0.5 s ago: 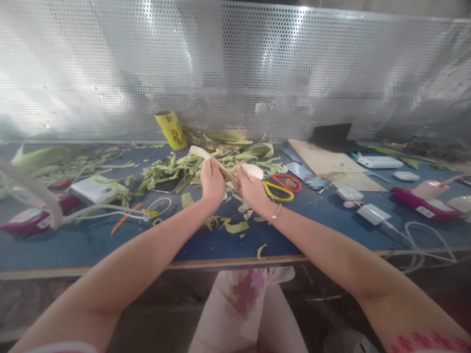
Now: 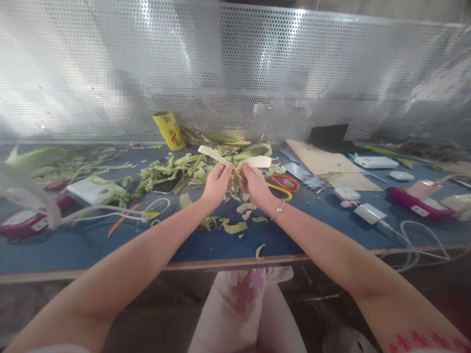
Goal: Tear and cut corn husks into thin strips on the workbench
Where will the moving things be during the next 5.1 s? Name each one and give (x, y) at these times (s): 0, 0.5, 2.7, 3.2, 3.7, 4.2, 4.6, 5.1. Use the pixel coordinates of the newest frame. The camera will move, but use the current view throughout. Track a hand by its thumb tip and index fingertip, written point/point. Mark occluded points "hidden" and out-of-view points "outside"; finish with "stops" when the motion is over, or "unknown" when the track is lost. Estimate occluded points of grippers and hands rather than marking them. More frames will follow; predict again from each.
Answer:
pale corn husk strip: (234, 166) (242, 167) (240, 162) (238, 167) (239, 165) (244, 168) (242, 166) (240, 161)
left hand: (234, 163)/(229, 174) (240, 177)/(236, 178) (236, 171)/(230, 181) (234, 174)/(232, 181) (236, 179)/(232, 182) (235, 177)/(231, 183) (230, 168)/(226, 170) (232, 173)/(229, 159)
right hand: (241, 161)/(244, 178) (244, 160)/(248, 174) (240, 170)/(249, 172) (245, 173)/(240, 173) (239, 172)/(241, 177) (243, 166)/(246, 171) (242, 163)/(249, 170) (246, 159)/(250, 162)

